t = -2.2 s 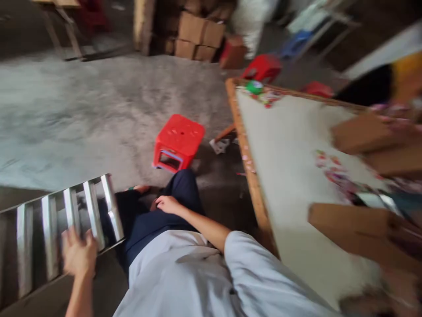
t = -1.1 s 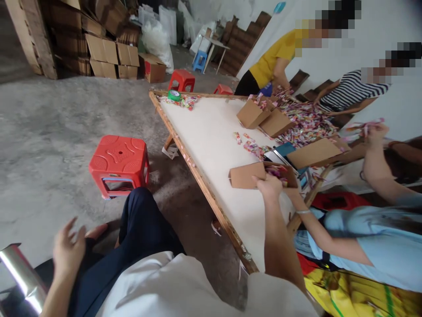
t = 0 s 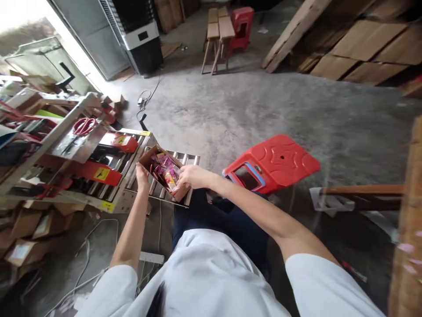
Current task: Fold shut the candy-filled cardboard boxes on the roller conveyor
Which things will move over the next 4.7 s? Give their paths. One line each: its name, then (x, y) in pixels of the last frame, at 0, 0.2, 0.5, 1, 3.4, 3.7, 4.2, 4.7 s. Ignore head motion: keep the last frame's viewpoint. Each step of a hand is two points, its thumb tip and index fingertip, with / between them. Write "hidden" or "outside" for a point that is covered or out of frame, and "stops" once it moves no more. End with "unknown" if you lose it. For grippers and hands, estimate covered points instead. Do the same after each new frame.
candy-filled cardboard box: hidden hidden hidden hidden hidden outside (340, 218) (169, 169)
right hand: (186, 184)/(180, 190) (179, 183)/(167, 179) (160, 181)/(157, 174) (164, 171)/(159, 175) unknown

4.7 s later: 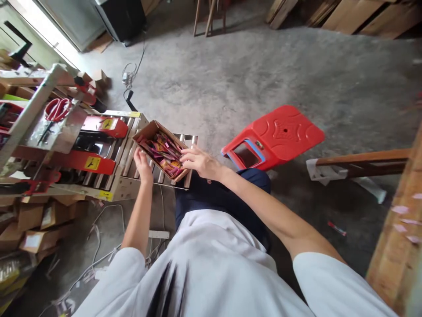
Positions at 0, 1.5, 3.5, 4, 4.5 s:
left hand: (136, 146)/(139, 138) (158, 142)/(152, 129) unknown
right hand: (189, 165)/(180, 170) (166, 172)/(166, 149) outside unknown

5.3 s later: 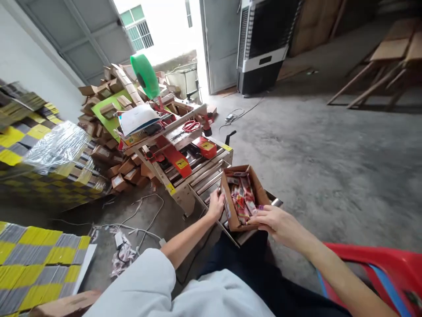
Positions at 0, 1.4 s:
left hand: (227, 188)/(228, 190) (232, 170)/(234, 161)
right hand: (261, 223)/(250, 225) (241, 203)/(254, 185)

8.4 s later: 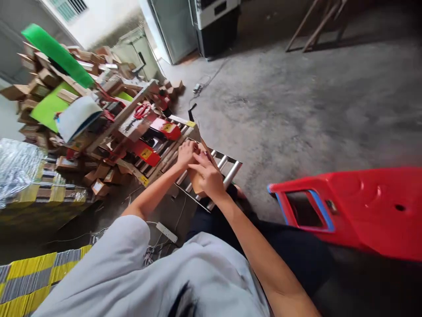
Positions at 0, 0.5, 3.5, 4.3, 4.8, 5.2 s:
candy-filled cardboard box: hidden hidden hidden (220, 184) (189, 170) (195, 169)
left hand: (200, 149)/(198, 147) (193, 148)/(194, 138) unknown
right hand: (203, 168)/(192, 159) (192, 184)/(202, 166) unknown

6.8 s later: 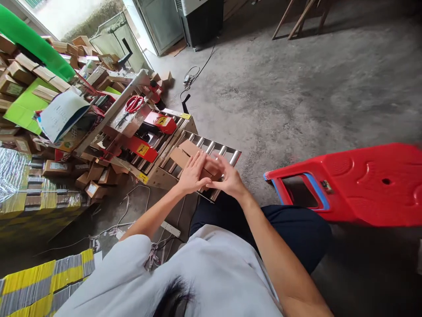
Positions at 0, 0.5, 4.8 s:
candy-filled cardboard box: (194, 162) (160, 137) hidden
left hand: (214, 182)/(209, 157) (171, 143)/(166, 129) (324, 210)/(328, 197)
right hand: (202, 185)/(206, 155) (246, 188)/(248, 177) unknown

